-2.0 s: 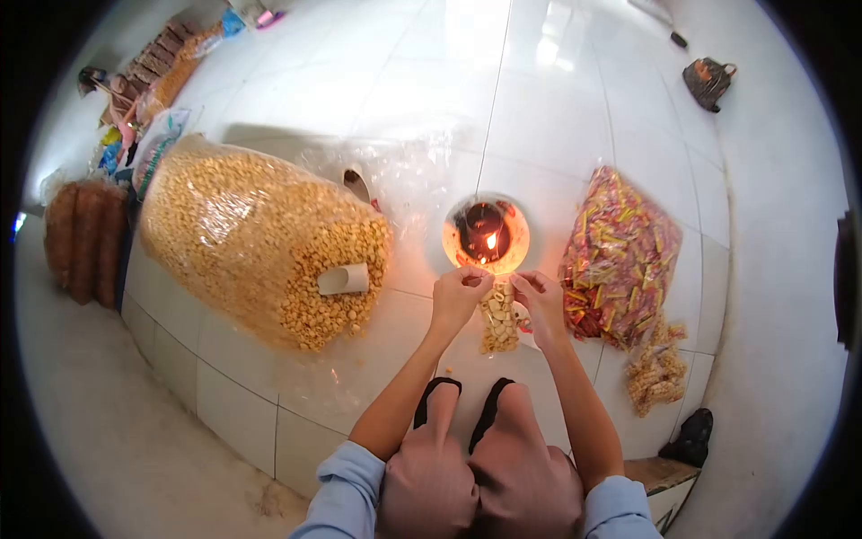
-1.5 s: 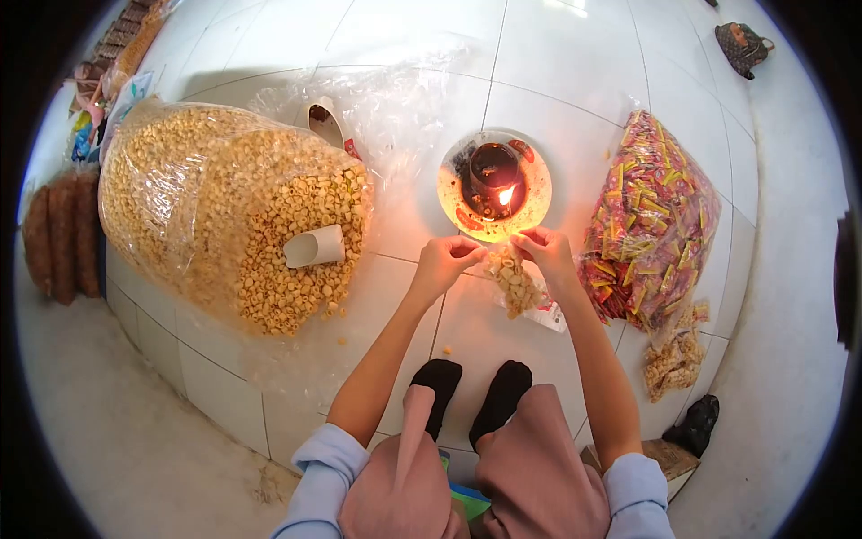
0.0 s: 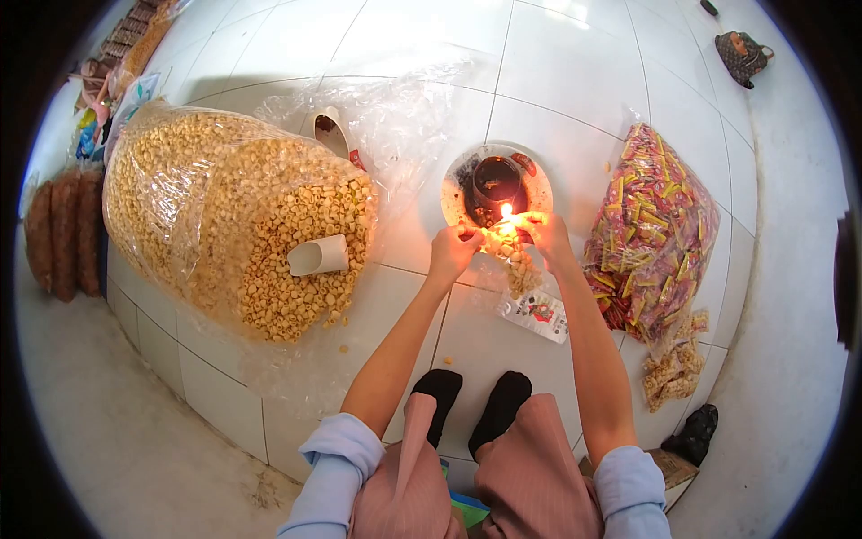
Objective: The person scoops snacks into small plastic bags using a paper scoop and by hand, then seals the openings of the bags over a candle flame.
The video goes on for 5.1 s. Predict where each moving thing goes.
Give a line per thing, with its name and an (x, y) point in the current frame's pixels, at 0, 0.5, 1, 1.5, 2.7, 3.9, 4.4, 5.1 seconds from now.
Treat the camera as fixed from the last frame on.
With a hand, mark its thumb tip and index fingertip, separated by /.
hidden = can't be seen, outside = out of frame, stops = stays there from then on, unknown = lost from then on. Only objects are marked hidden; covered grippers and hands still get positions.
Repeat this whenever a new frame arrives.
small clear plastic snack bag: (515, 260) (519, 257) (540, 277) (546, 306) (518, 279) (512, 262) (512, 258) (522, 255)
left hand: (481, 233)/(480, 242) (486, 227)/(488, 234) (512, 242)/(513, 250) (527, 267)/(522, 274) (475, 235)/(478, 233) (483, 234)/(483, 233) (479, 228)/(481, 227) (495, 227)/(469, 227)
right hand: (515, 219)/(511, 220) (522, 214)/(520, 215) (546, 229)/(541, 234) (558, 249)/(552, 265) (532, 235)/(529, 236) (523, 223)/(522, 220) (524, 219)/(522, 217) (537, 217)/(537, 217)

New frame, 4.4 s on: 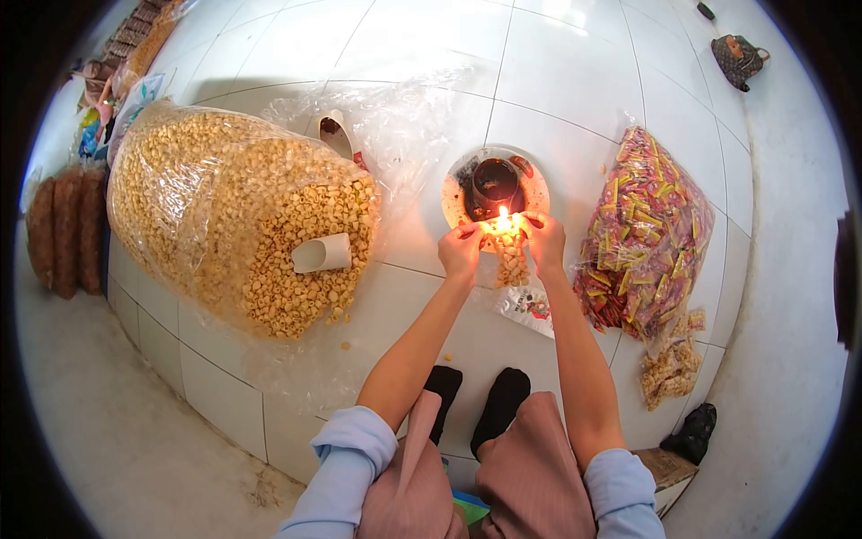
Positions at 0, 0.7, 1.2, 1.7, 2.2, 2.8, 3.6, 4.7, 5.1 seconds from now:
small clear plastic snack bag: (510, 256) (522, 253) (524, 254) (517, 304) outside hidden (750, 490) (693, 383) (703, 396)
left hand: (479, 227)/(480, 226) (493, 226)/(468, 226) (494, 227)/(468, 222) (491, 265)/(484, 250) (531, 398)/(528, 373) (741, 528)/(744, 505) (745, 393)/(752, 320) (682, 368)/(686, 361) (557, 331)/(542, 342)
right hand: (522, 218)/(520, 217) (534, 217)/(535, 216) (537, 216)/(538, 217) (527, 257)/(529, 254) (590, 397)/(594, 381) unknown

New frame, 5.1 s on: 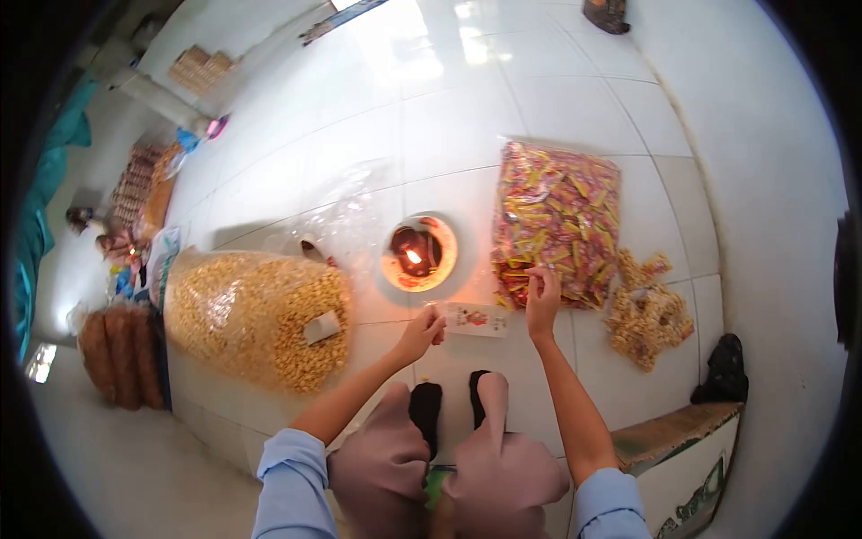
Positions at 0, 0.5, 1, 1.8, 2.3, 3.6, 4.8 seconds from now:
small clear plastic snack bag: hidden (431, 315) (439, 318) (435, 315) (426, 313) (289, 317) (284, 310)
left hand: (448, 318)/(445, 330) (414, 320)/(418, 313) (438, 313)/(440, 308) (428, 314)/(428, 317) (416, 313)/(412, 315) (277, 330)/(273, 308) (283, 313)/(281, 308)
right hand: (534, 276)/(530, 272) (444, 321)/(452, 311) (442, 322)/(451, 307) (443, 318)/(447, 310) (433, 315)/(441, 309) (293, 316)/(298, 309) (284, 302)/(286, 292)

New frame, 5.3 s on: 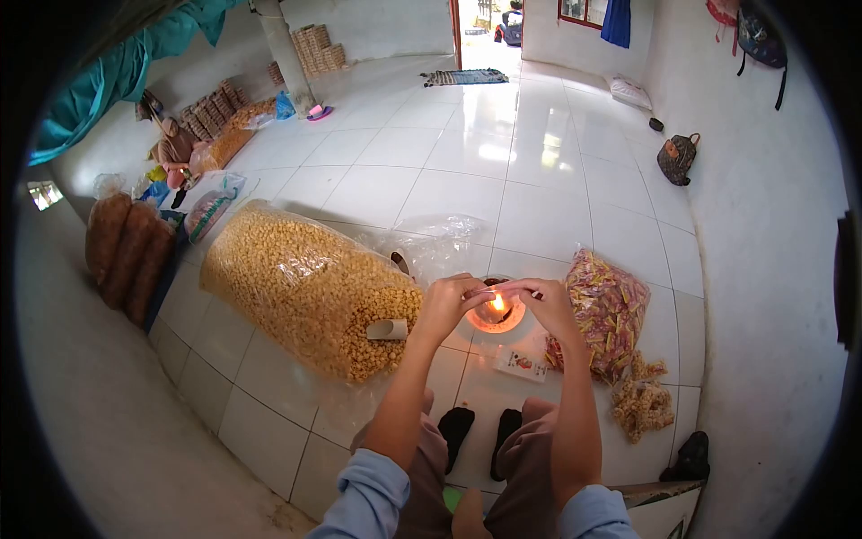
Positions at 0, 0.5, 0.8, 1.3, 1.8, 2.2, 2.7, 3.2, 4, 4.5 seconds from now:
small clear plastic snack bag: (497, 290) (496, 301) (492, 296) (485, 293) (445, 315) (379, 322) (376, 341) (365, 350) (370, 344) (381, 335)
white scoop: (387, 329) (387, 329) (387, 329) (387, 329) (384, 327) (381, 325) (378, 322) (391, 309) (385, 313) (367, 297)
left hand: (489, 297)/(483, 289) (486, 311)/(486, 302) (469, 309)/(469, 304) (452, 298)/(449, 295) (422, 350)/(423, 294) (418, 334)/(409, 289) (387, 341)/(377, 336) (376, 347)/(365, 345) (382, 343)/(365, 338) (390, 343)/(376, 331)
right hand: (524, 297)/(510, 292) (515, 304)/(504, 296) (529, 298)/(522, 288) (531, 292)/(523, 284) (487, 309)/(478, 300) (410, 310)/(406, 306) (399, 321)/(394, 314) (410, 314)/(399, 296) (404, 329)/(398, 307) (385, 324)/(378, 328)

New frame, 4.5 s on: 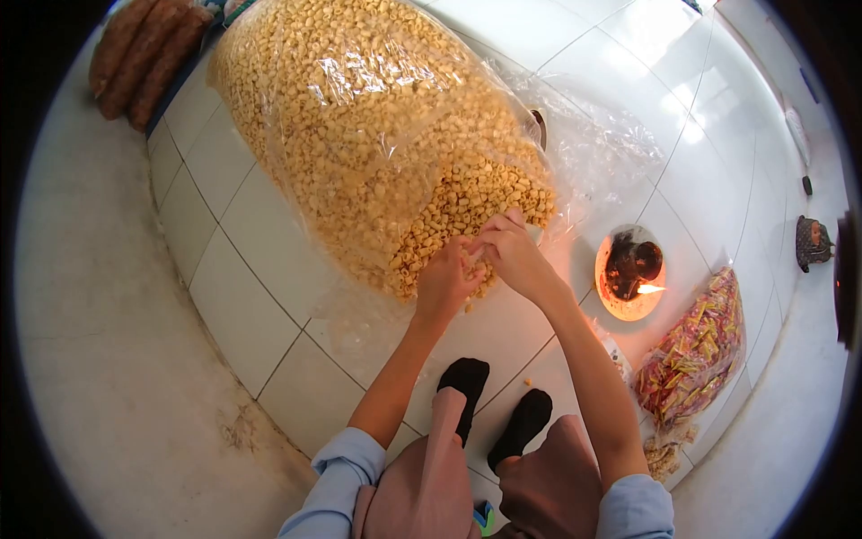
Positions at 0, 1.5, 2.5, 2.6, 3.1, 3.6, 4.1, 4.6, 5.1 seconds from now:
small clear plastic snack bag: (474, 259) (493, 256) (472, 237) (473, 236) (470, 238) (437, 239) (459, 219) (465, 218) (455, 219)
white scoop: (528, 234) (528, 234) (533, 228) (530, 229) (513, 219) (506, 226) (525, 201) (519, 197) (504, 214)
left hand: (481, 273)/(467, 244) (489, 272)/(483, 253) (483, 248)/(468, 224) (483, 247)/(472, 219) (484, 246)/(471, 218) (457, 238)/(437, 215) (475, 231)/(454, 199) (477, 232)/(456, 197) (478, 229)/(446, 196)
right hand: (493, 247)/(478, 250) (511, 247)/(508, 238) (561, 255)/(556, 202) (562, 254)/(552, 201) (569, 231)/(542, 189) (514, 246)/(518, 210) (553, 230)/(554, 173) (571, 214)/(544, 167) (514, 236)/(527, 198)

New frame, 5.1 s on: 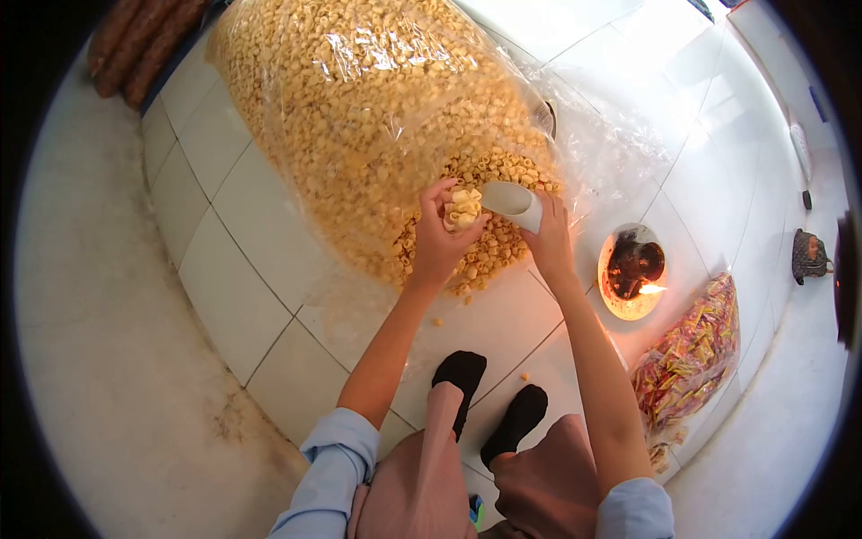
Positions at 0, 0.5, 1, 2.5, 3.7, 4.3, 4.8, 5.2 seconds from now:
small clear plastic snack bag: (463, 208) (472, 208) (524, 209) (650, 228) (726, 430) (662, 388) (644, 385) (667, 396)
white scoop: (512, 205) (515, 222) stops
red and yellow seasoning sachet: hidden hidden hidden hidden hidden hidden (665, 382) (728, 422)
left hand: (487, 219)/(455, 182) (495, 219)/(467, 175) (517, 190)/(518, 167) (656, 183)/(651, 173) (726, 417)/(732, 407) (661, 400)/(668, 382) (648, 395)/(652, 374) (665, 406)/(678, 378)
right hand: (521, 228)/(537, 190) (483, 225)/(490, 209) (549, 205)/(559, 199) (672, 236)/(692, 182) (738, 437)/(747, 435) (715, 408)/(720, 400) (664, 380)/(670, 377) (733, 429)/(739, 425)

